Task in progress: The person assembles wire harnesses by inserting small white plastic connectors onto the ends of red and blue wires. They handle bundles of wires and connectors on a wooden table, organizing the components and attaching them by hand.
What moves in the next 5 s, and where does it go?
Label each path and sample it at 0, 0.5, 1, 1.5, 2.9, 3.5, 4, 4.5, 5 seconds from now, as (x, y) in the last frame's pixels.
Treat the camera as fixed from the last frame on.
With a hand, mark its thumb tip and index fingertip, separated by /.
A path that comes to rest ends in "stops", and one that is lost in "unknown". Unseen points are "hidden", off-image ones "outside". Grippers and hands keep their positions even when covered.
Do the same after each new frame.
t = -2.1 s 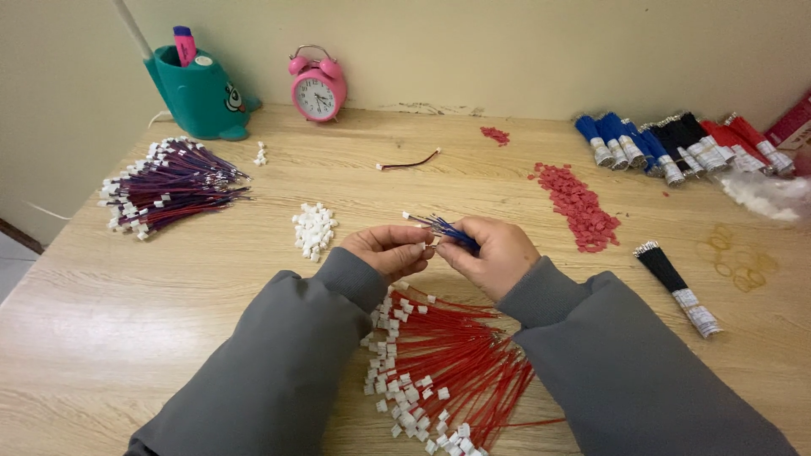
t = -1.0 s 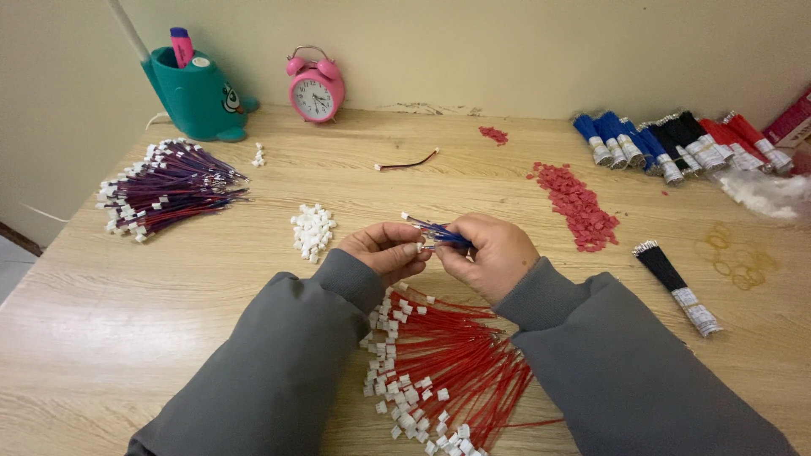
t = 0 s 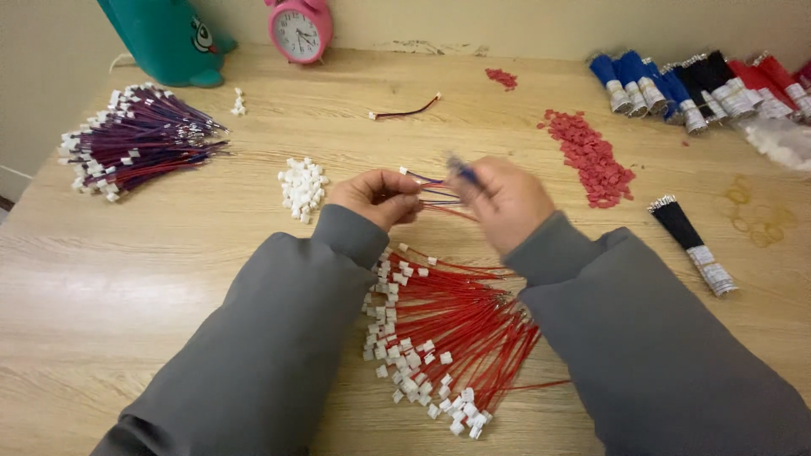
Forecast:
bundle of blue wires: (465, 174) (475, 160) (460, 197) (451, 204) (456, 201) (513, 138) (455, 186) (453, 199) (455, 195)
red wire with white connector: hidden hidden (459, 247) (430, 220) (435, 213) (452, 212) (439, 212) hidden hidden
left hand: (417, 199)/(414, 187) (437, 258)/(441, 236) (431, 247)/(437, 239) (426, 212)/(426, 206) (420, 208)/(424, 197) (405, 212)/(410, 188) (410, 249)/(410, 239) (423, 213)/(424, 202) (422, 208)/(420, 203)
right hand: (458, 183)/(461, 191) (461, 166)/(462, 176) (438, 200)/(441, 207) (432, 209)/(440, 218) (438, 209)/(446, 212) (491, 140)/(484, 153) (449, 195)/(450, 202) (440, 206)/(445, 213) (440, 206)/(442, 209)

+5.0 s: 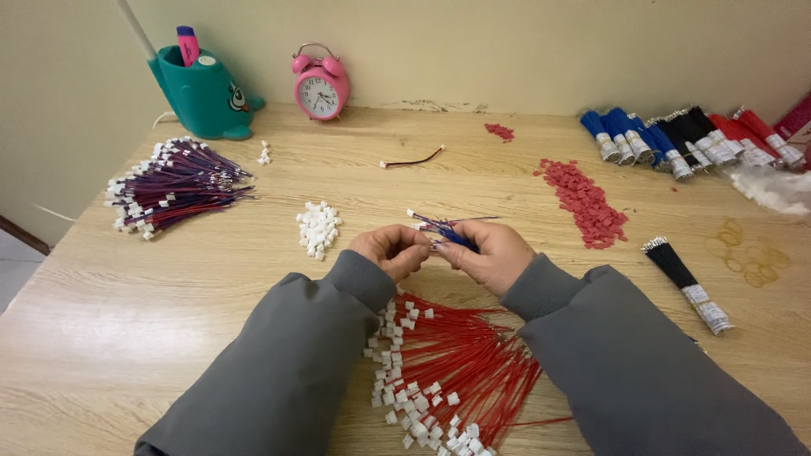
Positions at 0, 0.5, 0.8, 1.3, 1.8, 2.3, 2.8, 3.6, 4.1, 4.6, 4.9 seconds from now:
bundle of blue wires: (457, 237) (462, 236) (465, 234) (461, 234) (459, 242) (457, 244) (467, 216) (469, 205) (454, 243) (457, 237) (459, 235)
left hand: (427, 250)/(426, 245) (427, 247)/(425, 243) (421, 242)/(430, 233) (426, 254)/(423, 230) (423, 253)/(423, 231) (428, 256)/(425, 233) (422, 246)/(421, 226) (435, 318)/(434, 311) (431, 317)/(419, 304) (429, 317)/(425, 308) (431, 306)/(436, 299)
right hand: (443, 247)/(446, 250) (438, 247)/(441, 241) (447, 244)/(449, 241) (441, 237)/(444, 237) (445, 252)/(447, 250) (445, 251)/(449, 252) (461, 225)/(462, 229) (460, 212)/(458, 222) (446, 252)/(452, 259) (447, 245)/(454, 256) (449, 242)/(454, 257)

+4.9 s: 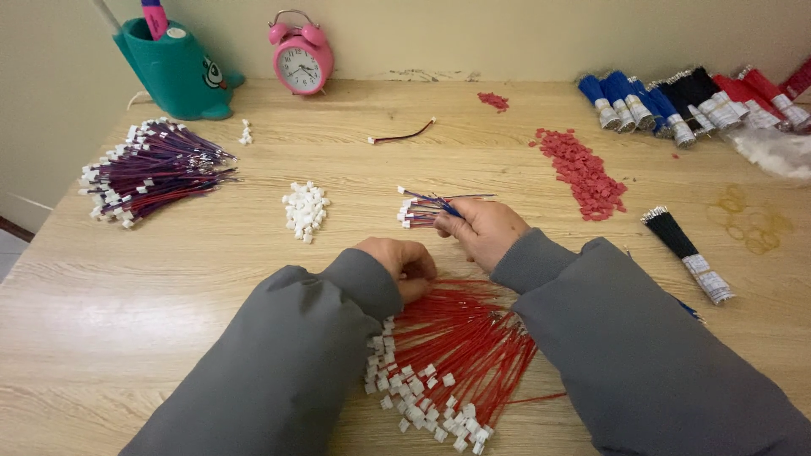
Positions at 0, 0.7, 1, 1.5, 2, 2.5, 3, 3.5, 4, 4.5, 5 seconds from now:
bundle of blue wires: (451, 210) (450, 209) (446, 234) (449, 222) (456, 209) (454, 209) (447, 205) (447, 219) (453, 210) (459, 205) (453, 217)
red wire with white connector: (452, 280) (453, 280) (415, 242) (410, 225) (421, 226) (427, 240) (436, 243) (435, 250) (427, 238) (437, 239) (430, 236)
left hand: (425, 284)/(430, 278) (424, 287)/(437, 274) (422, 243)/(423, 228) (404, 218)/(407, 204) (385, 221)/(395, 202) (397, 207)/(400, 206) (400, 228)/(410, 223) (416, 227)/(418, 224) stops
right hand: (441, 218)/(447, 233) (439, 215)/(444, 232) (420, 257)/(432, 251) (430, 233)/(442, 247) (436, 220)/(449, 233) (435, 220)/(433, 218) (445, 214)/(445, 220) (436, 228)/(436, 229) (438, 221)/(439, 217) (444, 219)/(444, 208) (443, 228)/(442, 223)

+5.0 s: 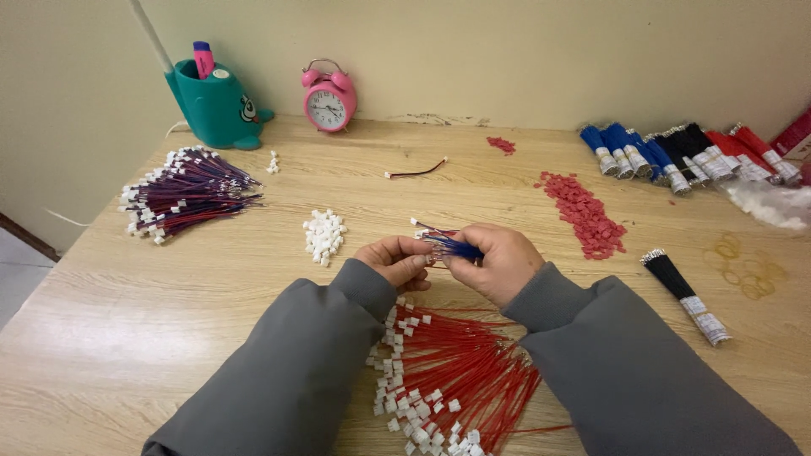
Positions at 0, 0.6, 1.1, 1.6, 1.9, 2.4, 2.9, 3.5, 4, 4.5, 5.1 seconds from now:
bundle of blue wires: (463, 250) (462, 250) (464, 241) (471, 220) (468, 234) (471, 241) (470, 242) (468, 243) (466, 244) (464, 245) (514, 184)
red wire with white connector: hidden hidden hidden hidden (437, 257) (460, 271) (443, 259) (442, 258) (444, 259) (462, 283) (451, 260)
left hand: (425, 260)/(428, 251) (427, 260)/(430, 252) (425, 255)/(429, 246) (394, 247)/(405, 232) (412, 252)/(425, 235) (419, 246)/(428, 241) (422, 249)/(427, 242) (424, 254)/(429, 243) (427, 254)/(431, 243) (431, 255)/(434, 244) (410, 247)/(413, 228)
right hand: (453, 259)/(452, 255) (449, 258)/(452, 254) (453, 250)/(451, 251) (459, 229)/(458, 219) (452, 241)/(454, 239) (451, 253)/(453, 247) (452, 252)/(452, 247) (451, 255)/(455, 254) (452, 257)/(456, 256) (449, 257)/(454, 255) (500, 192)/(495, 201)

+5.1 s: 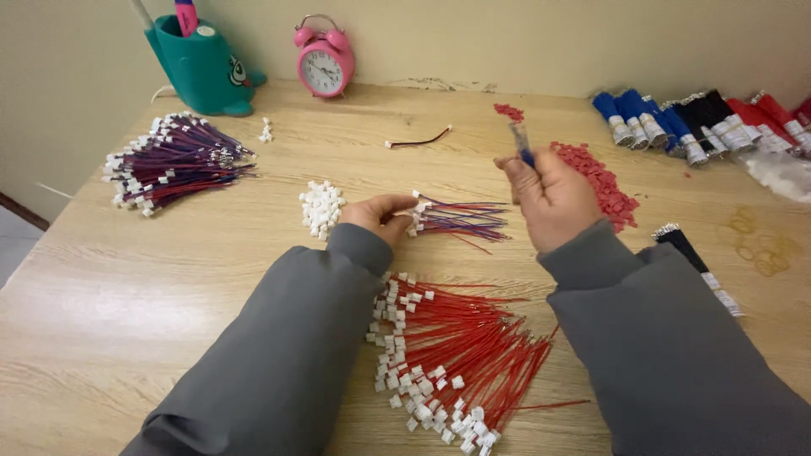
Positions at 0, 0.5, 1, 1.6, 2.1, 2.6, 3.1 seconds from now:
bundle of blue wires: (525, 152) (471, 193) (451, 217) (451, 229) (458, 219) (463, 219) (467, 220)
red wire with white connector: hidden hidden (437, 271) (461, 263) (444, 242) (461, 251) (462, 256)
left hand: (411, 221)/(414, 201) (386, 278)/(387, 269) (406, 263)/(409, 251) (437, 238)/(432, 233) (429, 230)/(430, 223) (418, 223)/(421, 206) (421, 226)/(424, 208)
right hand: (509, 161)/(504, 171) (465, 199)/(460, 211) (449, 225)/(451, 233) (439, 237)/(447, 247) (441, 231)/(445, 233) (445, 229)/(449, 230) (449, 233)/(452, 228)

